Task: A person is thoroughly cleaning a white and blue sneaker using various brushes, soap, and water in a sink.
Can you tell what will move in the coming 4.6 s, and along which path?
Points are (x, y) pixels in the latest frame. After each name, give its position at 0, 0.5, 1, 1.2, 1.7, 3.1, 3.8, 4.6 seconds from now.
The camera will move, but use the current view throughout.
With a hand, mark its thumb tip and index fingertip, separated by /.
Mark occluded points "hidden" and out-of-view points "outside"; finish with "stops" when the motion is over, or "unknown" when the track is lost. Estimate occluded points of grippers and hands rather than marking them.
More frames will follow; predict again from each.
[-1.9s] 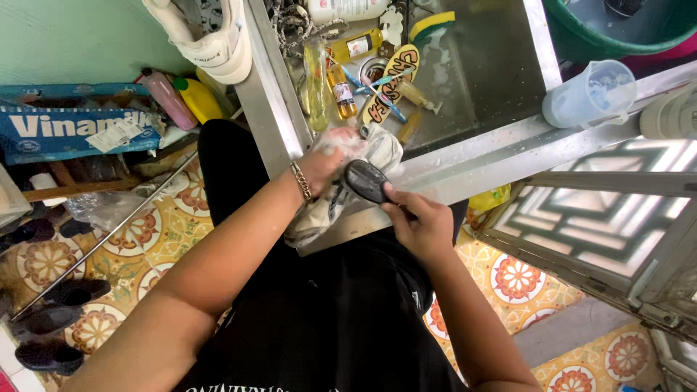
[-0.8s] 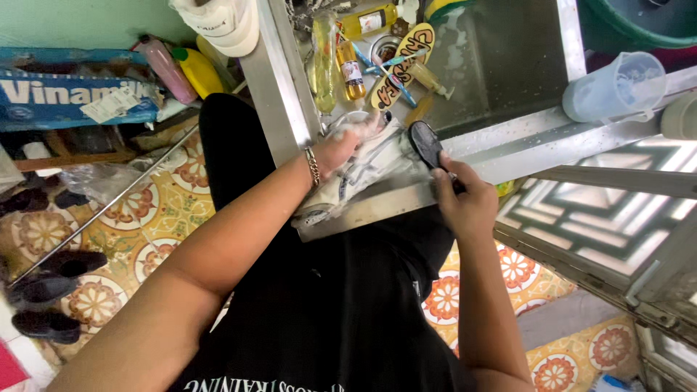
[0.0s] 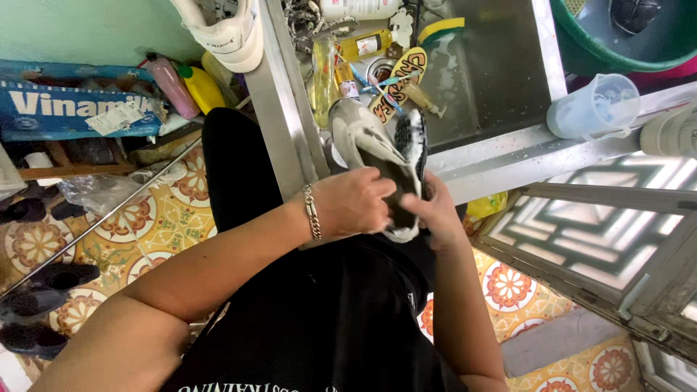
white and blue sneaker: (372, 161) (371, 176) (376, 181) (355, 180) (366, 180) (351, 189) (344, 189) (350, 186)
black scrub brush: (412, 147) (413, 155) (425, 165) (393, 160) (364, 125) (345, 151) (351, 139) (367, 124)
left hand: (395, 217)/(373, 214) (376, 174)/(375, 154) (338, 128)/(331, 126) (334, 128)/(324, 123) (350, 122)/(345, 114) (302, 178)/(335, 137) (294, 187)/(320, 155) (285, 178)/(305, 160)
right hand: (412, 188)/(405, 179) (388, 209)/(395, 186) (409, 217)/(411, 193) (381, 208)/(386, 185) (387, 151)/(386, 130) (367, 169)/(361, 153) (371, 164)/(366, 152) (372, 157)/(369, 144)

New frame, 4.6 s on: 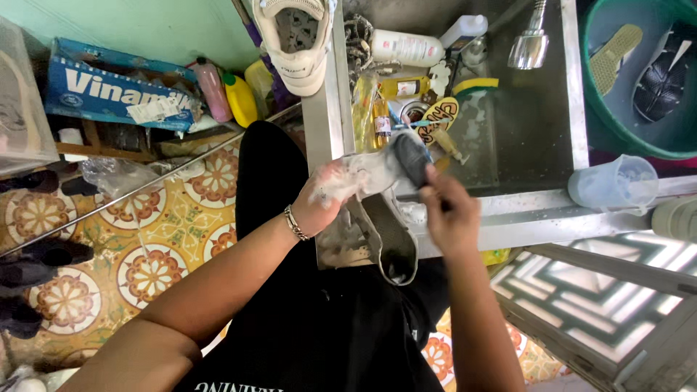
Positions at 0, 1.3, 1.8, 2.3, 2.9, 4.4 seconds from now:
white and blue sneaker: (384, 216) (377, 211) (379, 215) (370, 208) (379, 205) (390, 115)
black scrub brush: (415, 162) (371, 175) (377, 172) (398, 185) (406, 184) hidden
left hand: (325, 197)/(347, 184) (332, 171)/(341, 166) (334, 178)/(343, 169) (365, 151)/(357, 154) (358, 120)/(371, 132) (365, 124)/(383, 130)
right hand: (413, 194)/(414, 181) (385, 195)/(387, 182) (393, 187)/(397, 174) (378, 225)/(405, 193) (391, 216)/(410, 191) (403, 184)/(408, 178)

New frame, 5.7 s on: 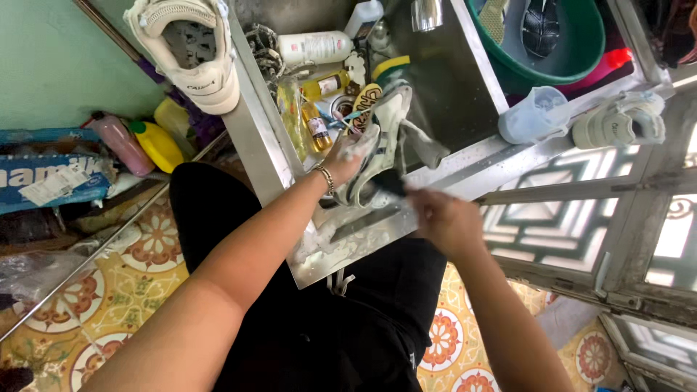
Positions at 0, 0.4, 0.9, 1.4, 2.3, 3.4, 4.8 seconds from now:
white and blue sneaker: (381, 142) (382, 132) (383, 125) (360, 113) (390, 137) (356, 111) (372, 127)
black scrub brush: (392, 185) (403, 167) (384, 172) (365, 176) hidden hidden hidden
left hand: (371, 134)/(373, 144) (360, 140)/(367, 137) (354, 140)/(354, 117) (339, 127)/(344, 119) (364, 145)/(368, 129) (331, 115)/(327, 105) (335, 134)/(342, 114)
right hand: (414, 196)/(414, 197) (416, 191)/(418, 191) (387, 168)/(385, 167) (364, 180)/(364, 170) (393, 184)/(389, 174) (367, 169)/(362, 168) (375, 170)/(371, 169)

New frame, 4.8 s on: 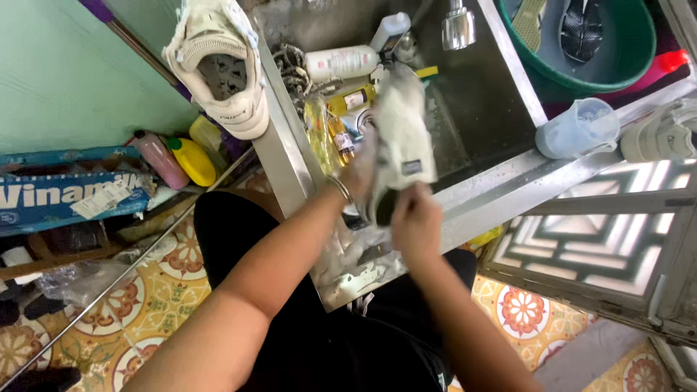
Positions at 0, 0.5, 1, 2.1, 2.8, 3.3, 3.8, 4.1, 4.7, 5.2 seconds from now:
white and blue sneaker: (400, 142) (406, 144) (397, 132) (386, 264) (367, 262) (360, 267) (365, 265) (361, 264) (369, 262) (360, 255)
black scrub brush: hidden hidden hidden (380, 257) (361, 262) (352, 260) (372, 262) (355, 256) (375, 262) (349, 254)
left hand: (362, 148)/(369, 129) (369, 147)/(372, 127) (369, 141)/(364, 115) (378, 208)/(374, 215) (337, 288)/(347, 224) (338, 289)/(349, 238) (342, 290)/(347, 239) (342, 281)/(349, 239) (339, 282)/(345, 242) (337, 261)/(340, 241)
right hand: (402, 191)/(399, 189) (409, 175)/(406, 176) (408, 182)/(402, 183) (423, 266)/(424, 260) (388, 284)/(383, 280) (388, 279)/(367, 273) (413, 282)/(393, 274) (390, 273)/(376, 273) (406, 275)/(395, 275) (385, 273)/(370, 273)

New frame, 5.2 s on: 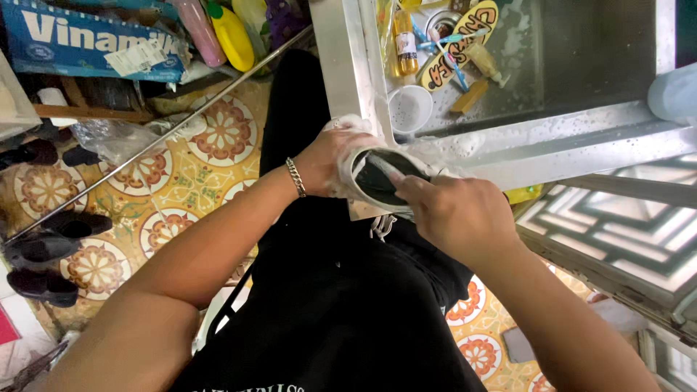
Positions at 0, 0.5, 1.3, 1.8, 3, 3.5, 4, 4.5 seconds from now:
white and blue sneaker: (392, 180) (402, 188) (400, 191) (395, 184) stops
black scrub brush: (387, 172) (413, 194) (397, 197) (382, 184) (385, 171) (414, 186) (381, 173) (397, 180)
right hand: (421, 201)/(404, 197) (441, 213)/(420, 205) (437, 217)/(429, 214) (415, 209)/(402, 206) (429, 204)/(412, 197) (438, 205)/(423, 201) (416, 196)/(401, 193) (425, 201)/(414, 196)

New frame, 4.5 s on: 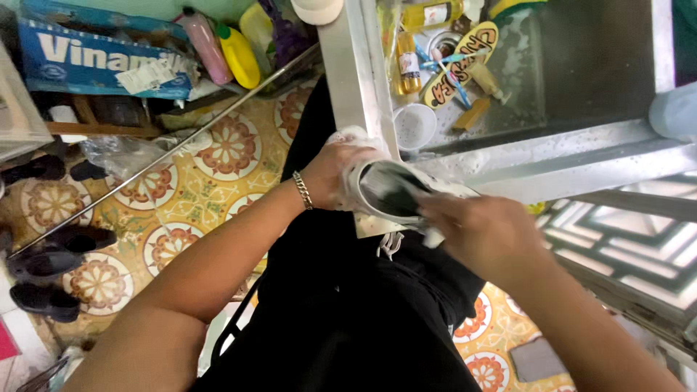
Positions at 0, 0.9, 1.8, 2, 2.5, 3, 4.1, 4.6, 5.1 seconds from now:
white and blue sneaker: (403, 194) (424, 118) (499, 51) (506, 51) (542, 47) (575, 18) (551, 32) stops
black scrub brush: (406, 194) (561, 142) (556, 34) (569, 27) (612, 22) (645, 3) outside outside outside
left hand: (373, 199)/(385, 162) (399, 161)/(385, 133) outside outside (560, 15)/outside (545, 44)/(548, 30) (543, 83)/(501, 81) (523, 83)/(508, 83) (502, 90)/(507, 89)
right hand: (435, 214)/(423, 210) (521, 154)/(514, 169) (530, 24)/(511, 44) (539, 24)/(524, 36) (569, 27)/(550, 33) outside/(601, 12) (617, 2)/(568, 17) (635, 1)/(592, 2) outside

